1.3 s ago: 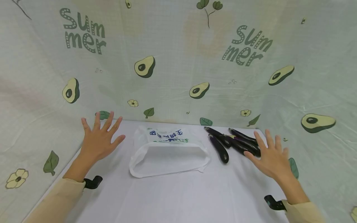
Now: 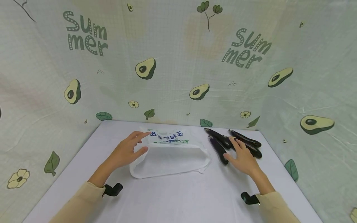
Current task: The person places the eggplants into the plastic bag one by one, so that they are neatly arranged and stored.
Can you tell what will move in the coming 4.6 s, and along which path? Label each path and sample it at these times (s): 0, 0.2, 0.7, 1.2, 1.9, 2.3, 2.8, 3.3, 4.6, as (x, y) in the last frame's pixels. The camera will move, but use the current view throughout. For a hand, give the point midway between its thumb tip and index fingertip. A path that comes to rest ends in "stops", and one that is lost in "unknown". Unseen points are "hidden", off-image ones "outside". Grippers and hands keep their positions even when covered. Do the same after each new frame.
dark purple eggplant: (220, 151) (220, 151) (220, 151) (220, 149) (221, 149) (227, 150) (222, 159) (208, 155) (199, 148)
left hand: (148, 142) (150, 145) (149, 147) (148, 150) (149, 150) (151, 146) (153, 144) stops
right hand: (230, 148) (227, 149) (223, 152) (222, 153) (224, 154) (232, 156) (228, 166) (213, 161) (203, 153)

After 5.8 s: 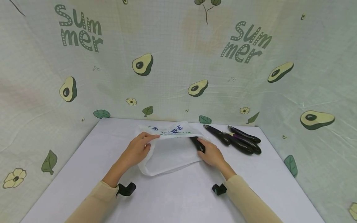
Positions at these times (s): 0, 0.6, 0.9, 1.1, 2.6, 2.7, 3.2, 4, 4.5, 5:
dark purple eggplant: (217, 134) (217, 134) (217, 134) (218, 133) (218, 137) (218, 137) (219, 138) (226, 142) (231, 147) (228, 152)
right hand: (199, 146) (207, 148) (220, 142) (227, 139) (226, 141) (225, 142) (226, 144) (234, 148) (240, 155) (238, 160)

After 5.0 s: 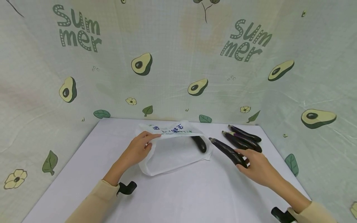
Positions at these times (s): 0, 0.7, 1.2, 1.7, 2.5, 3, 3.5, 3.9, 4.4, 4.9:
dark purple eggplant: (228, 152) (213, 154) (203, 151) (197, 147) (192, 144) stops
right hand: (238, 160) (223, 162) (211, 159) (204, 154) (198, 151) (196, 149) (195, 147) (195, 147) (215, 149) (240, 143)

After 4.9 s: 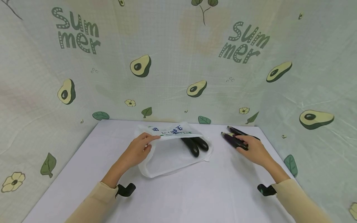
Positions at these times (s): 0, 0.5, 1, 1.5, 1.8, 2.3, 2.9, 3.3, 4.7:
dark purple eggplant: (235, 142) (235, 142) (235, 143) (235, 142) (235, 142) (235, 142) (236, 144) (236, 147) (217, 158)
right hand: (239, 144) (244, 143) (244, 142) (244, 144) (243, 144) (242, 147) (243, 149) (242, 152) (226, 163)

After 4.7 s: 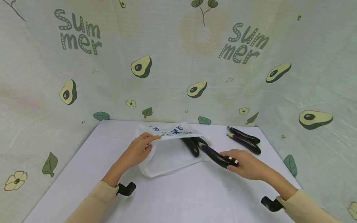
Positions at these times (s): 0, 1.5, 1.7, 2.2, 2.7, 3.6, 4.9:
dark purple eggplant: (217, 157) (182, 149) stops
right hand: (226, 162) (186, 155) (186, 155) (184, 153) (183, 152) (221, 149) (253, 145)

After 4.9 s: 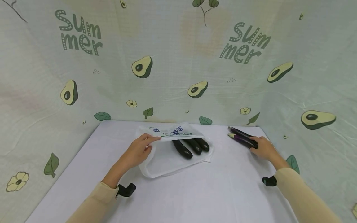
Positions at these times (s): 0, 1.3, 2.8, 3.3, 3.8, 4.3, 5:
purple eggplant with pale green stem: (245, 142) (246, 143) (235, 150) (225, 156) (212, 158) (197, 157) (184, 153)
right hand: (255, 145) (255, 148) (243, 156) (232, 163) (218, 164) (204, 163) (189, 160)

